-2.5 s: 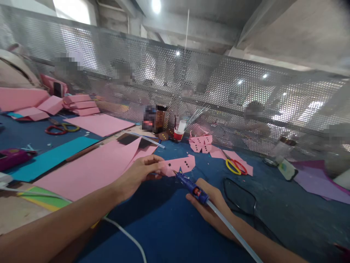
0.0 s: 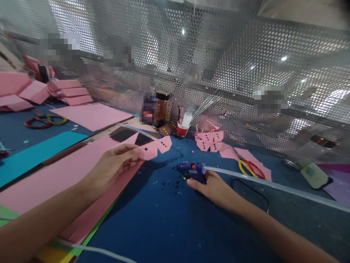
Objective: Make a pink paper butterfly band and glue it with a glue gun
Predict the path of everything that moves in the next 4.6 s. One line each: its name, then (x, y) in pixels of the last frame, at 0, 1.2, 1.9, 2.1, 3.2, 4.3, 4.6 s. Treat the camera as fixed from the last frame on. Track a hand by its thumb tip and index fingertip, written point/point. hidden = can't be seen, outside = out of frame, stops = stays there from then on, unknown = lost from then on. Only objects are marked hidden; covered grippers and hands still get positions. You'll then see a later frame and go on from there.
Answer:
pink paper butterfly band with black dots: (156, 148) (157, 149) (157, 149) (157, 149) (173, 170) (178, 180) (179, 182)
blue hot glue gun: (193, 170) (191, 184) (187, 188) (187, 186) (209, 194) (197, 209) (196, 208)
left hand: (141, 150)/(143, 149) (144, 152)/(145, 152) (143, 151)/(145, 151) (144, 152)/(146, 152) (159, 171)/(159, 171) (163, 178)/(163, 178) (163, 180)/(163, 180)
right hand: (189, 180)/(187, 170) (188, 199)/(183, 183) (186, 201)/(185, 198) (186, 200)/(183, 195) (198, 211)/(198, 208) (193, 217)/(198, 217) (196, 216)/(197, 215)

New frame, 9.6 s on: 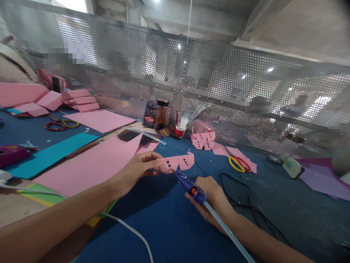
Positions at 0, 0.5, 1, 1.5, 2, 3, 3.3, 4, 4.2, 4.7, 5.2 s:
pink paper butterfly band with black dots: (177, 163) (176, 162) (175, 158) (157, 140) (159, 141) (158, 142) (159, 142) (171, 154) (172, 155) stops
blue hot glue gun: (192, 188) (195, 185) (199, 178) (201, 170) (200, 175) (189, 175) (192, 173) (196, 175) (192, 179) stops
left hand: (165, 161)/(165, 162) (165, 161)/(164, 162) (161, 159)/(162, 159) (146, 143)/(145, 142) (147, 144)/(147, 144) (147, 145)/(147, 144) (147, 145)/(147, 145) (158, 154)/(158, 155) (159, 154)/(160, 156) stops
right hand: (194, 194)/(197, 197) (191, 192)/(198, 196) (190, 189)/(190, 190) (196, 180)/(198, 186) (195, 184)/(193, 180) (187, 182)/(184, 179) (188, 182)/(188, 181) (187, 183)/(189, 184) (186, 184)/(192, 188) stops

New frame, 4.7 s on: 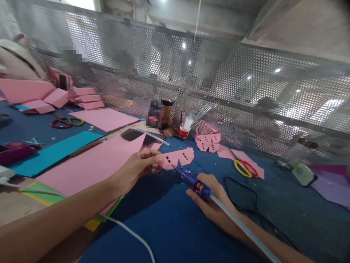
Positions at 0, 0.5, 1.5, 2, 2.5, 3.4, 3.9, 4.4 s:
pink paper butterfly band with black dots: (177, 158) (178, 159) (177, 159) (177, 157) (181, 159) (183, 166) stops
blue hot glue gun: (196, 185) (196, 185) (197, 186) (201, 184) (302, 217) (277, 204) (293, 195) (300, 198)
left hand: (164, 157)/(163, 158) (165, 157)/(164, 159) (164, 158)/(164, 158) (163, 157)/(164, 158) (166, 160)/(164, 158) (170, 166)/(168, 163) stops
right hand: (191, 190)/(198, 194) (190, 190)/(197, 193) (191, 190)/(196, 192) (193, 188)/(196, 189) (238, 184)/(237, 178) (253, 197)/(250, 184) (271, 192)/(273, 182) (277, 195)/(280, 187)

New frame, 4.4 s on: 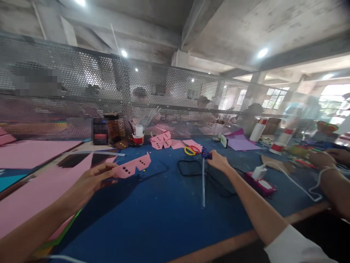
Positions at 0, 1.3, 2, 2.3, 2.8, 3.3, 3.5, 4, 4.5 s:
pink paper butterfly band with black dots: (134, 166) (139, 173) (144, 180) (146, 183) (148, 186) (149, 190) (150, 191) stops
blue hot glue gun: (206, 153) (194, 155) stops
left hand: (118, 169)/(120, 168) (122, 173)/(123, 174) (126, 181)/(128, 180) (129, 183)/(130, 184) (131, 187)/(131, 188) (132, 190)/(133, 190) (132, 191)/(134, 190) (133, 194)/(135, 193) (134, 194)/(135, 193)
right hand: (209, 159)/(210, 154) (190, 151)/(187, 149) (164, 159)/(162, 160) (163, 162)/(162, 163) (163, 164)/(160, 165) (161, 167)/(160, 170) (160, 168)/(160, 170) (166, 173)/(161, 170) (162, 175)/(158, 174)

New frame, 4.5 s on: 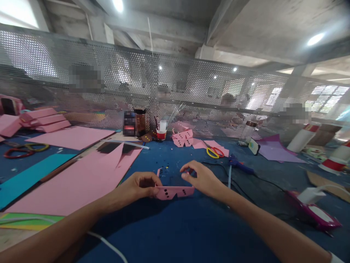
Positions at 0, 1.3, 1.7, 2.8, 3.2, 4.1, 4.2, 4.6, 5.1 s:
left hand: (160, 191)/(161, 190) (155, 173)/(161, 164) (158, 176)/(163, 168) (162, 180)/(164, 170) (160, 180)/(162, 171) (159, 177)/(161, 168) (159, 175)/(161, 168) (159, 176)/(161, 169) (157, 173)/(159, 168)
right hand: (186, 175)/(182, 173) (179, 185)/(178, 189) (178, 189)/(176, 191) (178, 193)/(176, 196) (177, 188)/(176, 189) (186, 172)/(185, 179) (187, 173)/(185, 176) (184, 177)/(183, 175) (184, 172)/(185, 171)

